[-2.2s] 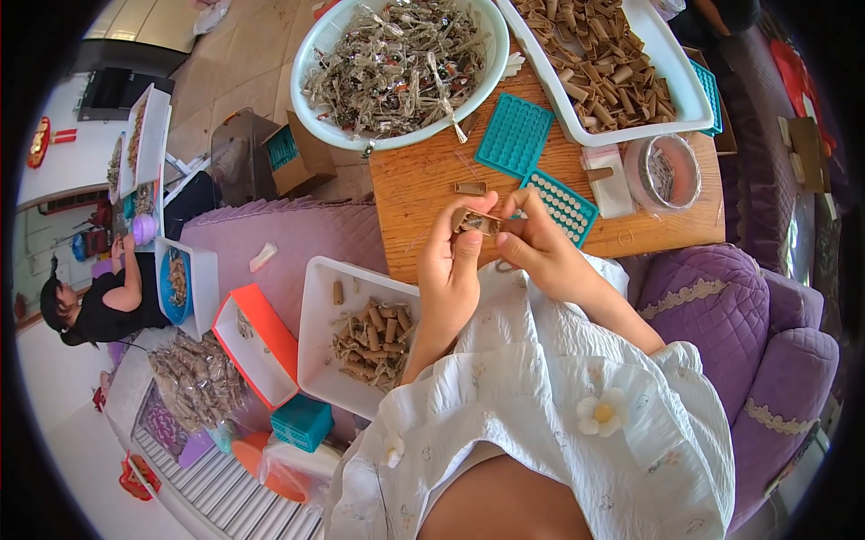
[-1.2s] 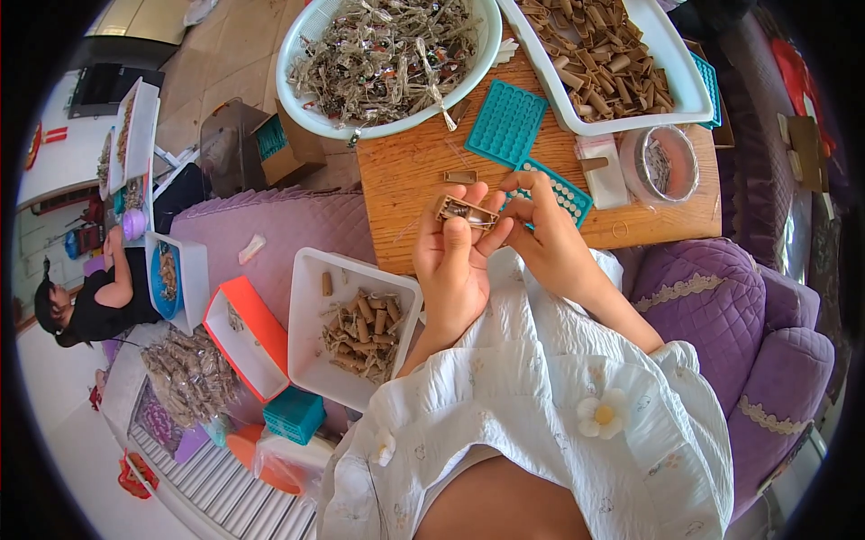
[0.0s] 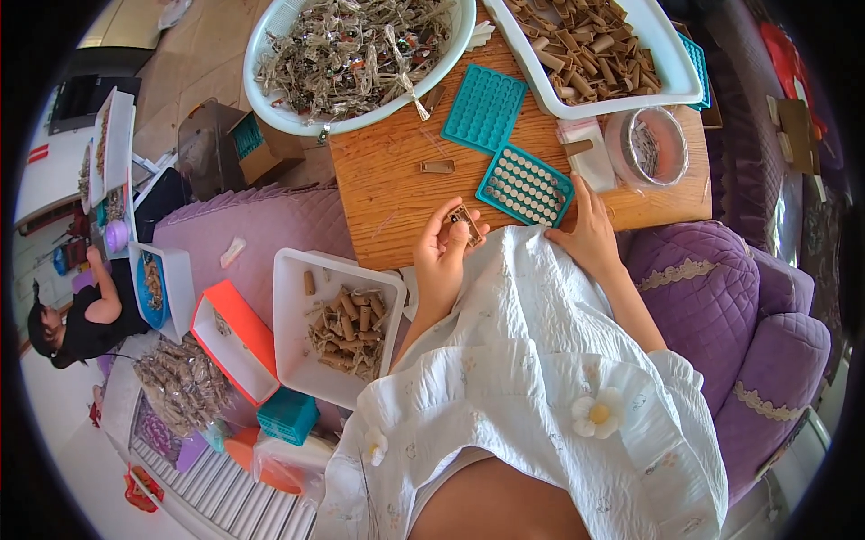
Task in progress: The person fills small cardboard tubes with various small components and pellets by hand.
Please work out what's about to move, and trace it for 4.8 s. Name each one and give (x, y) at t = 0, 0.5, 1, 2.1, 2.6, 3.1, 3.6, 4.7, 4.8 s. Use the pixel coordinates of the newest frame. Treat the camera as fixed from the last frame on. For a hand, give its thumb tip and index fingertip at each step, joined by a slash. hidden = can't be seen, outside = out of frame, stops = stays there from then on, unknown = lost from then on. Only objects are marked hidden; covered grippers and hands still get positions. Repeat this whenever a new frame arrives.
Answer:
teal tray of button batteries: (526, 188) (515, 188) (499, 184) (471, 171) stops
brown half-tube casing with electronics: (464, 224) (505, 261) (510, 273) (452, 227) (461, 220) (466, 223) (461, 227) (462, 227) (454, 226)
left hand: (463, 221)/(458, 201) (512, 262)/(516, 245) (523, 278)/(528, 258) (454, 227)/(450, 202) (463, 229)/(460, 197) (470, 233)/(468, 204) (465, 233)/(467, 209) (469, 229)/(474, 212) (459, 227)/(465, 213)
right hand: (554, 232)/(578, 173) (543, 225)/(561, 168) (534, 219)/(542, 158) (515, 161)/(511, 153) (488, 226)/(483, 223) (484, 223)/(477, 209) (519, 164)/(514, 144) (502, 213)/(497, 197) (514, 187)/(510, 169)

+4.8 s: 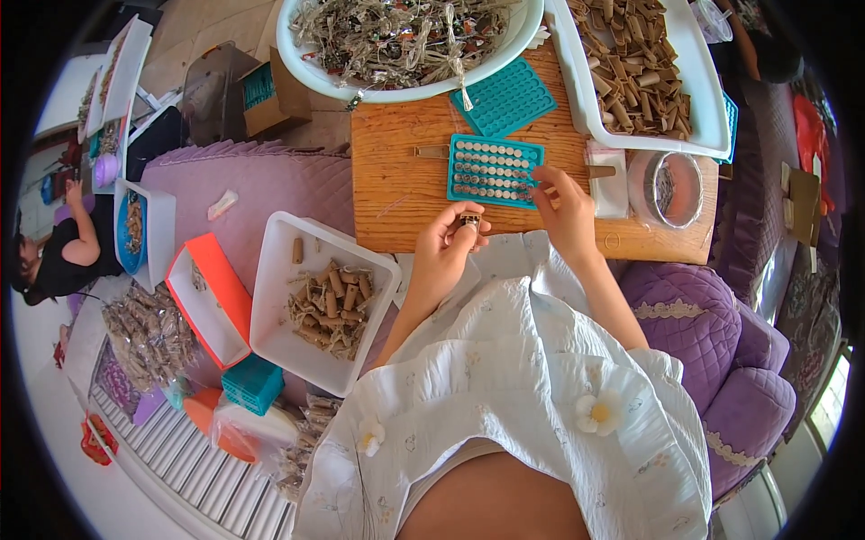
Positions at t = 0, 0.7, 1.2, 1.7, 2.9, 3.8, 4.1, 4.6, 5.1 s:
brown half-tube casing with electronics: (469, 223) (482, 226) (509, 219) (505, 231) (474, 210) (464, 192) (471, 195) (470, 200) (475, 205)
brown half-tube cover: (601, 171) (601, 171) (601, 171) (601, 171) (585, 182) (530, 182) (513, 187) (491, 200) (489, 206)
left hand: (474, 225)/(483, 212) (485, 227)/(492, 210) (511, 226)/(519, 206) (508, 238)/(516, 222) (478, 204)/(480, 182) (450, 193)/(445, 156) (467, 207)/(455, 162) (481, 218)/(466, 177) (488, 226)/(473, 181)
right hand: (535, 196)/(535, 178) (520, 211)/(525, 200) (528, 224)/(536, 218) (525, 233)/(527, 215) (611, 180)/(560, 161) (531, 206)/(528, 170) (513, 215)/(513, 174) (489, 227)/(494, 187) (482, 233)/(497, 200)

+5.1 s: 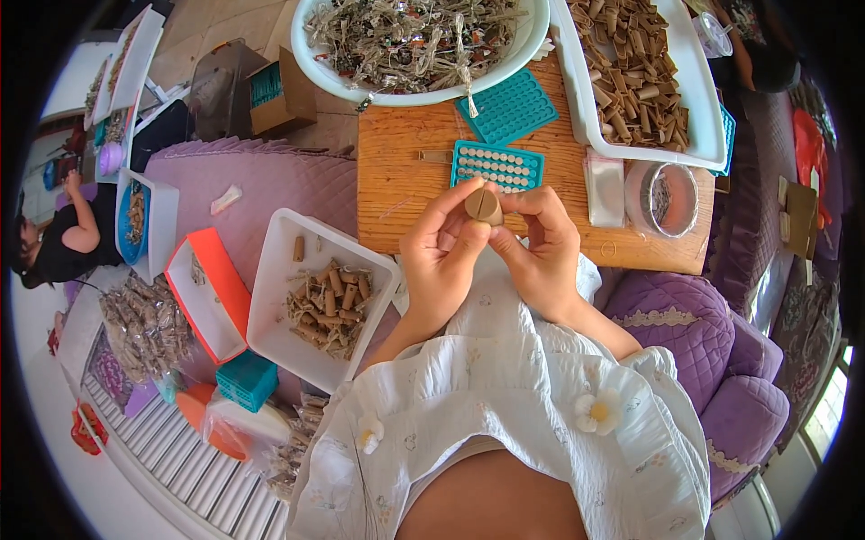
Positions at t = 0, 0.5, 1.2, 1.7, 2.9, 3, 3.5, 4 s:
brown half-tube casing with electronics: (477, 205) (477, 206) (481, 214) (469, 195) (505, 214) stops
brown half-tube cover: (491, 207) (487, 209) (489, 214) (477, 195) (510, 214) stops
left hand: (489, 225)/(476, 182) (461, 217)/(498, 191) (452, 200)/(503, 201) (463, 196)/(487, 178) (479, 198)/(508, 182) (486, 200)/(510, 180) (496, 197)/(515, 184) (493, 197)/(510, 188)
right hand: (483, 233)/(498, 202) (481, 237)/(489, 211) (653, 196)/(654, 188) (658, 193)/(656, 186) (533, 179)/(534, 175) (533, 187)/(536, 182) (526, 196)/(533, 193) (516, 193)/(519, 192)

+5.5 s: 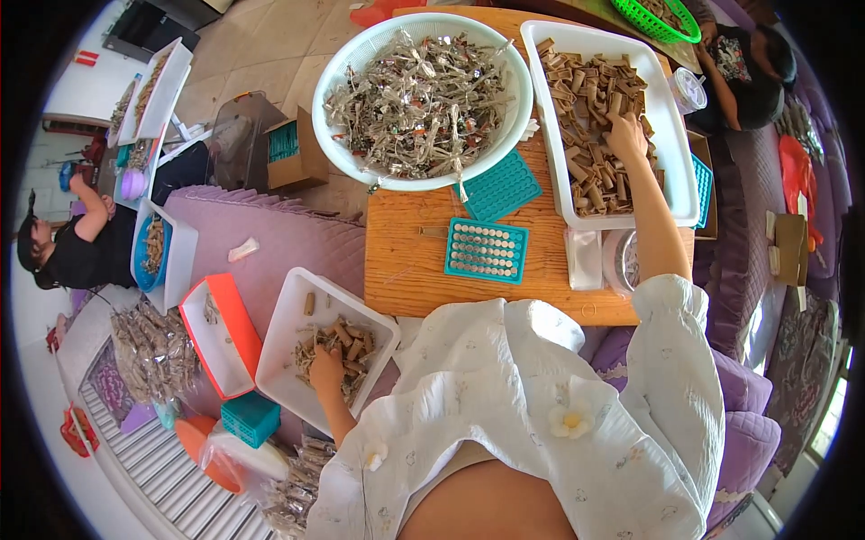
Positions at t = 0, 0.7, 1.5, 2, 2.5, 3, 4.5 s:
bundled LED wire component: hidden hidden hidden hidden (388, 72) (380, 12) (377, 111)
left hand: (335, 350)/(322, 350) (316, 327)/(301, 313) (375, 241)/(374, 223) (408, 128)/(402, 97) (389, 76)/(378, 61) outside (370, 112)/(375, 94)
right hand: (611, 134)/(613, 120) (610, 131)/(609, 124) (612, 137)/(625, 138) (630, 118)/(628, 118) (603, 124)/(604, 119) (625, 121)/(620, 111) (641, 115)/(640, 107)

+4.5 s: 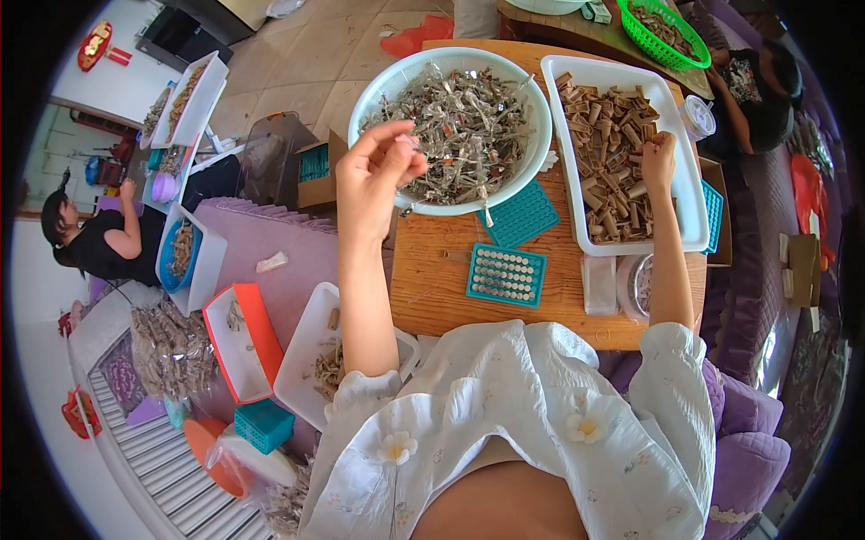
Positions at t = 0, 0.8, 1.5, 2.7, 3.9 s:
brown half-tube casing: hidden (461, 237) (449, 269) (460, 289) (476, 310)
bundled LED wire component: (409, 140) (449, 242) (451, 270) (464, 289) (475, 304)
left hand: (404, 141)/(408, 125) (449, 251)/(436, 238) (450, 273)/(445, 237) (457, 293)/(458, 268) (472, 306)/(475, 284)
right hand: (652, 143)/(651, 136) (473, 249)/(467, 230) (459, 279)/(456, 263) (484, 297)/(492, 275) (524, 277)/(527, 265)

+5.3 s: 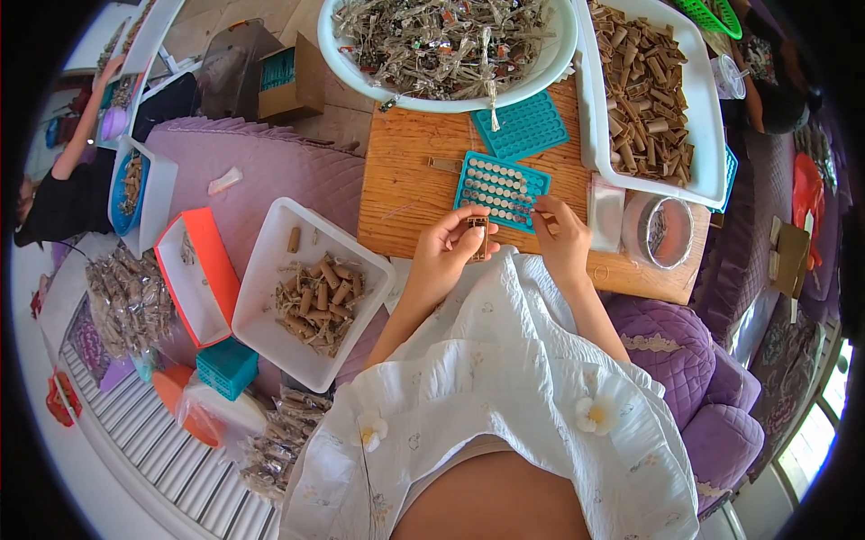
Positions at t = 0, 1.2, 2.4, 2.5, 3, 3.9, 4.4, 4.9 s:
brown half-tube casing: (477, 235) (477, 233) (503, 243) (507, 244) (498, 241) (481, 183) (492, 183) (491, 185)
bundled LED wire component: (477, 225) (477, 223) hidden hidden (499, 233) (474, 177) (441, 162) (445, 162)
brown half-tube cover: hidden hidden hidden hidden hidden (582, 139) (516, 186) (504, 188)
left hand: (479, 230)/(487, 213) (478, 226)/(487, 214) (503, 252)/(511, 236) (510, 254)/(517, 238) (508, 242)/(510, 225) (469, 181)/(469, 146) (496, 202)/(485, 156) (511, 206)/(499, 164)
right hand: (535, 216)/(537, 202) (535, 199)/(537, 190) (513, 246)/(507, 210) (518, 248)/(507, 211) (624, 112)/(632, 107) (588, 159)/(584, 133) (518, 205)/(513, 180) (501, 207)/(507, 186)

